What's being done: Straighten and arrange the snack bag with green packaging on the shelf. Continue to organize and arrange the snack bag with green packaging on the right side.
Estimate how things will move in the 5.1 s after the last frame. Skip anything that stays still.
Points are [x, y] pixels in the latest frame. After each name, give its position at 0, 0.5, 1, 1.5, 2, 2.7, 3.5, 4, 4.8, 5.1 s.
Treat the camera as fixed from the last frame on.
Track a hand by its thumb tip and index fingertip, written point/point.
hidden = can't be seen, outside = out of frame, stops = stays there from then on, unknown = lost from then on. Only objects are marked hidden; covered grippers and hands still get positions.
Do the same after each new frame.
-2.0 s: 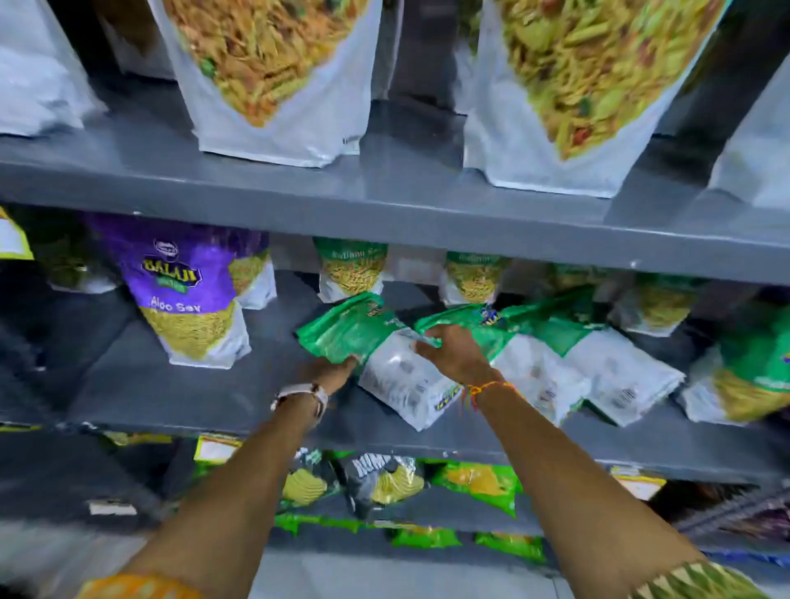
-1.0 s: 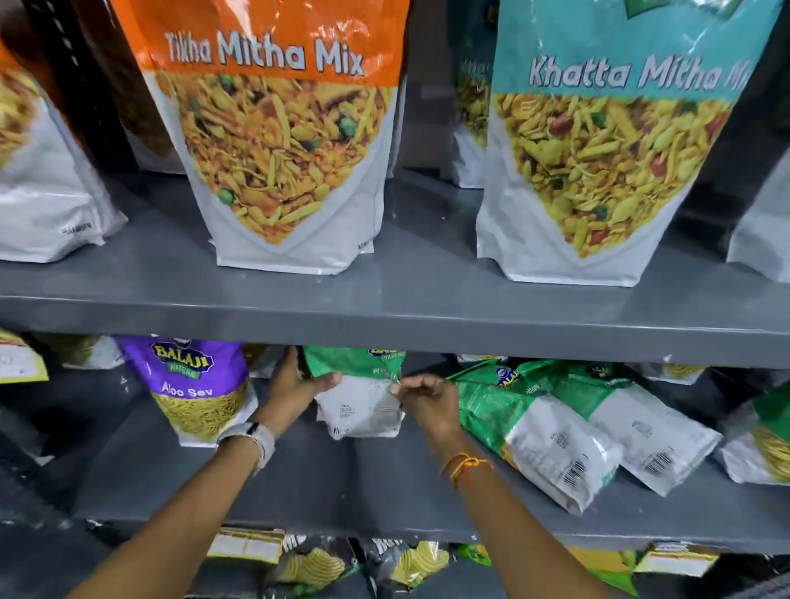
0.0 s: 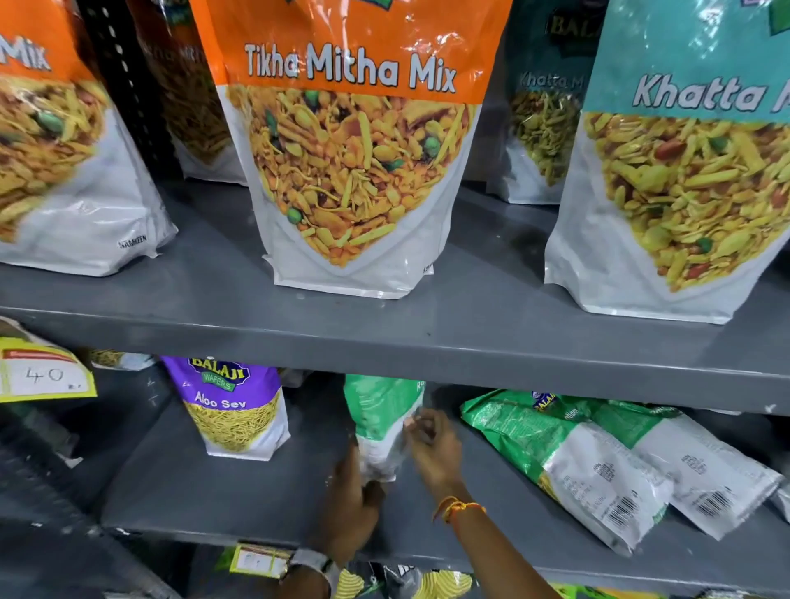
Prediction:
green Balaji Ratlami Sev bag: [578, 467] [578, 467] [578, 467] [570, 454] [561, 460] [544, 417] [544, 432] [551, 438] [537, 427] [535, 420]
left hand: [381, 482]/[361, 433] [337, 387]/[340, 390] [349, 415]/[345, 425] [359, 452]/[357, 459] [572, 440]/[546, 468] [530, 428]/[506, 397] [498, 394]/[487, 394] [500, 428]/[511, 430] [544, 422]/[493, 412] [508, 419]/[494, 448]
right hand: [410, 424]/[417, 415] [394, 441]/[417, 411] [405, 438]/[414, 416] [478, 423]/[474, 414] [593, 427]/[595, 431] [578, 434]/[578, 409] [550, 453]/[590, 427] [522, 459]/[545, 417] [553, 447]/[564, 418] [597, 436]/[596, 409]

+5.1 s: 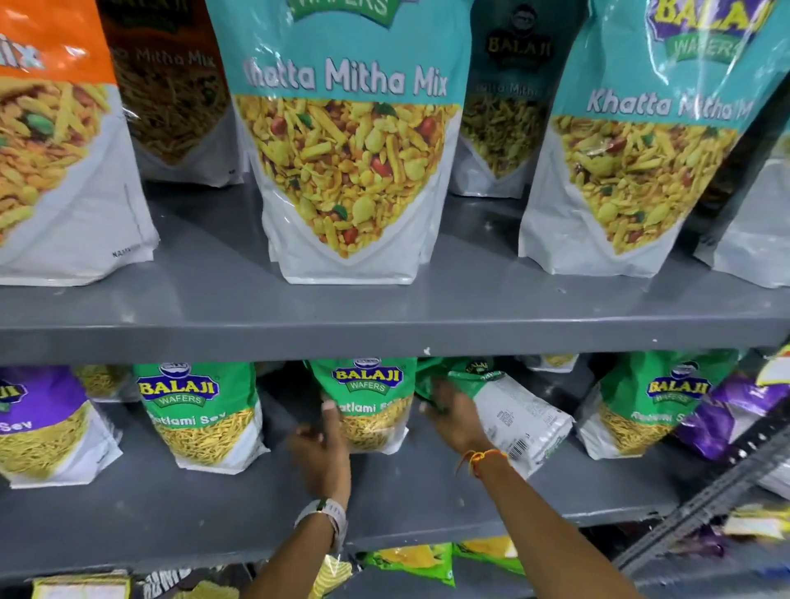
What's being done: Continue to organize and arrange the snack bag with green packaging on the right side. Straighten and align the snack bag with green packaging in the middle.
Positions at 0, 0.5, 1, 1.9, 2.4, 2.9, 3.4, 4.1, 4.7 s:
green Balaji Ratlami Sev bag: [506, 414] [486, 409] [505, 416] [506, 397] [508, 395] [505, 406] [512, 392] [503, 396] [502, 394]
left hand: [332, 402]/[329, 433] [476, 401]/[463, 414] [503, 417]/[488, 412] [449, 363]/[445, 365] [458, 377]/[474, 378] [459, 384]/[460, 378] [464, 373]/[452, 371] [509, 412]/[488, 393] [513, 418]/[472, 390]
right hand: [425, 408]/[429, 383] [508, 391]/[515, 391] [524, 418]/[522, 410] [527, 420]/[542, 402] [504, 444]/[548, 398] [505, 427]/[499, 390] [511, 432]/[520, 387] [515, 419]/[513, 396] [518, 425]/[516, 406]

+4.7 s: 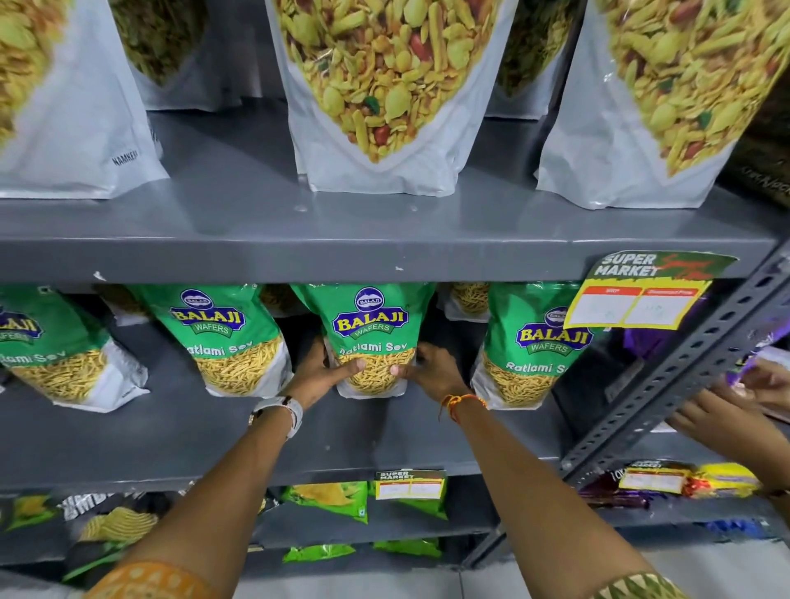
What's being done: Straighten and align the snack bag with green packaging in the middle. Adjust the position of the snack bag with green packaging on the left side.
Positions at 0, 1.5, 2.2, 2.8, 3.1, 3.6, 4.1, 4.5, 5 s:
green Balaji Ratlami Sev bag: [369, 337] [397, 340] stops
left hand: [368, 362]/[351, 334] [217, 357]/[218, 343] [194, 358]/[197, 348] outside [10, 359]/[29, 342] [13, 365]/[25, 355] [25, 374]/[20, 364] [25, 374]/[22, 360] outside
right hand: [391, 370]/[400, 351] [245, 360]/[264, 356] [247, 364]/[271, 360] [59, 378]/[117, 343] [52, 372]/[104, 336] [54, 382]/[96, 350] [56, 388]/[101, 357] [60, 386]/[113, 371] outside

